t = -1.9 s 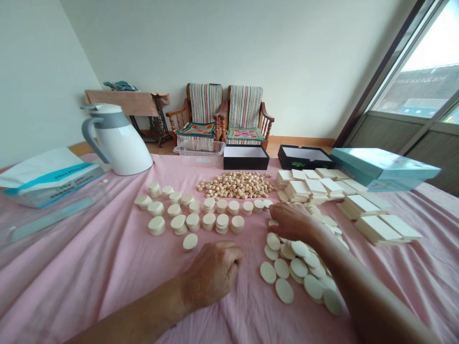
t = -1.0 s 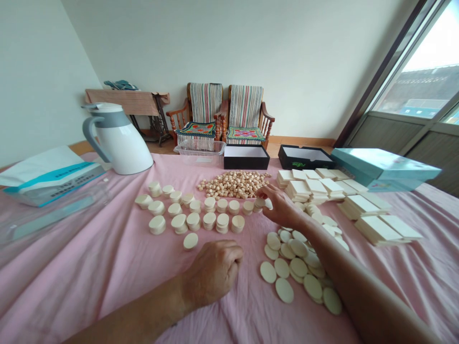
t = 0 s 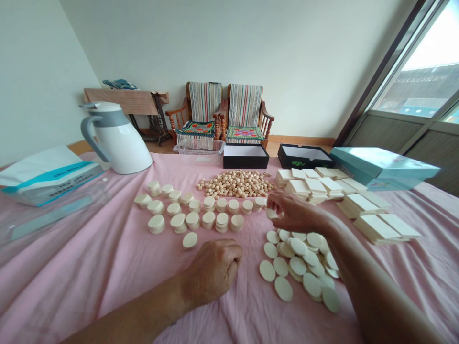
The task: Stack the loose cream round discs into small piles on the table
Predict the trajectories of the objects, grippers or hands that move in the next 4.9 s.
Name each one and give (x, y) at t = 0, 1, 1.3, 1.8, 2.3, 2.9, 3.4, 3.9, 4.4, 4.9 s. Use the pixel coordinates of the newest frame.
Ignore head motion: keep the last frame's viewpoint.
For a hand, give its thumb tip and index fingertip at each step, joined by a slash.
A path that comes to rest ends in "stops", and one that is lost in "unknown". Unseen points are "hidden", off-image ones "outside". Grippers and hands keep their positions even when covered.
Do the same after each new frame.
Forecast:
cream round disc: (272, 213) (268, 202) stops
cream round disc: (273, 237) (273, 237) (271, 236) (262, 230) (251, 223) stops
cream round disc: hidden hidden hidden hidden hidden (283, 234) (278, 233) (268, 229) (263, 228) (250, 219)
right hand: (277, 221)/(271, 214) (280, 242)/(271, 234) (275, 239)/(270, 232) (267, 231)/(263, 225) (260, 228)/(252, 222) (291, 234)/(284, 228) (281, 233)/(272, 228) (276, 233)/(268, 226) (270, 234)/(259, 221) (256, 223)/(253, 218)

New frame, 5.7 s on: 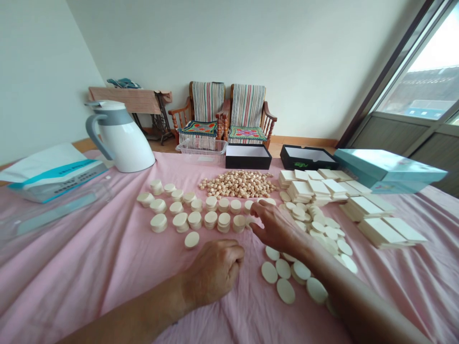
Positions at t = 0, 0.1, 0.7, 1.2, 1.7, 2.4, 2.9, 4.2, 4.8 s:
left hand: (234, 263)/(233, 274) (234, 262)/(232, 273) (233, 262)/(233, 273) (233, 262)/(233, 273) (233, 243)/(239, 242) (235, 233)/(234, 239) (241, 300)/(244, 295) (247, 257)/(228, 274) (246, 256)/(227, 272)
right hand: (254, 223)/(253, 217) (252, 225)/(252, 217) (259, 229)/(249, 222) (256, 230)/(249, 223) (259, 218)/(259, 222) (247, 240)/(244, 240) (264, 217)/(260, 219) (257, 230)/(247, 219) (254, 228)/(253, 222)

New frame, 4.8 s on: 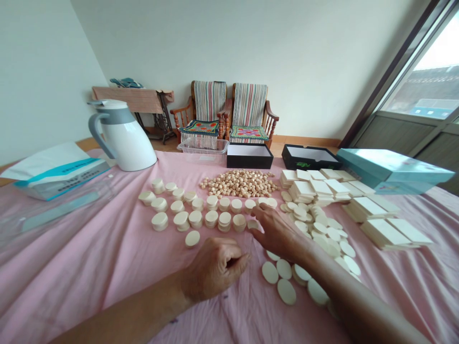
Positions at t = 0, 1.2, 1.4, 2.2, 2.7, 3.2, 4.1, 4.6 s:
cream round disc: (253, 225) (238, 219) stops
cream round disc: (270, 272) (270, 272) (270, 272) (270, 272) (270, 272) (270, 272) (271, 270) (262, 246)
left hand: (246, 256)/(228, 271) (247, 255)/(231, 273) (247, 256)/(231, 273) (248, 265)/(234, 280) (252, 276)/(233, 287) (262, 301)/(244, 318) (277, 286)/(283, 270) (263, 254)/(269, 242)
right hand: (255, 227)/(253, 221) (238, 227)/(236, 222) (241, 226)/(238, 222) (240, 221)/(235, 219) (243, 213)/(239, 215) (251, 208)/(247, 211) (293, 195)/(290, 203) (306, 198)/(302, 202)

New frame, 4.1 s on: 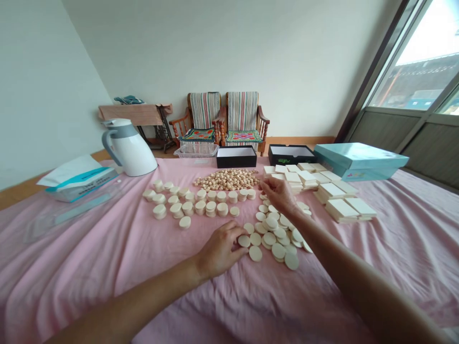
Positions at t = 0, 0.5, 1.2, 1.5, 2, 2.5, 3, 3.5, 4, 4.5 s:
cream round disc: (244, 241) (237, 223) (234, 209) (235, 210) (234, 210) (237, 208) (237, 206) (237, 206) hidden hidden
cream round disc: hidden hidden hidden hidden hidden hidden hidden (267, 215) (237, 204) (236, 205)
left hand: (246, 250)/(252, 239) (236, 228)/(241, 219) (234, 211)/(239, 208) (234, 213)/(238, 208) (235, 214)/(238, 210) (237, 210)/(237, 210) (244, 218)/(247, 220) (231, 233)/(230, 237) (226, 230)/(221, 236) (226, 230)/(222, 235)
right hand: (261, 184)/(260, 190) (271, 185)/(270, 189) (270, 188)/(269, 193) (268, 190)/(267, 195) (267, 191)/(267, 196) (268, 191)/(266, 196) (267, 213)/(263, 211) (272, 220)/(263, 213) (239, 208)/(235, 204) (256, 225)/(244, 223)

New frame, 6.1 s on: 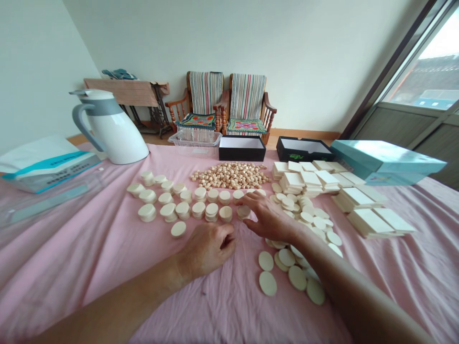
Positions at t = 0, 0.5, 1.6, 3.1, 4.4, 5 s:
cream round disc: hidden hidden hidden (263, 217) (244, 208) (242, 208)
left hand: (230, 241)/(226, 249) (231, 241)/(225, 249) (232, 238)/(240, 221) (232, 239)/(237, 234) (231, 237)/(240, 225) (232, 236)/(239, 226)
right hand: (247, 218)/(237, 208) (245, 217)/(236, 212) (251, 217)/(243, 206) (266, 224)/(261, 215) (260, 217)/(254, 220) (288, 201)/(280, 199)

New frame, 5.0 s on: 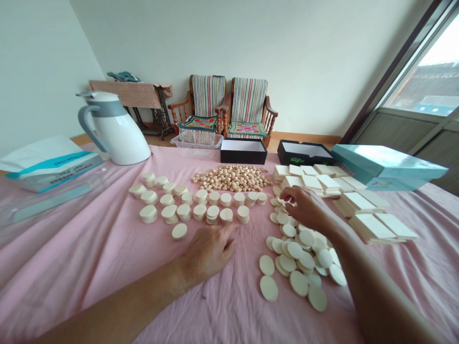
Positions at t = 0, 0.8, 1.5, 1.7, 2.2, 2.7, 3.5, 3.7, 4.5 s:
cream round disc: hidden (275, 217) (264, 221) (264, 220) (265, 221) (259, 214) stops
cream round disc: hidden hidden hidden hidden hidden hidden (277, 218) (276, 219) (270, 209)
right hand: (289, 205)/(281, 202) (270, 214)/(262, 212) (278, 220)/(272, 217) (270, 224)/(263, 222) (278, 226)/(259, 222) (262, 218)/(260, 212) (279, 219)/(271, 219) (279, 222)/(272, 219) (274, 215)/(266, 208)

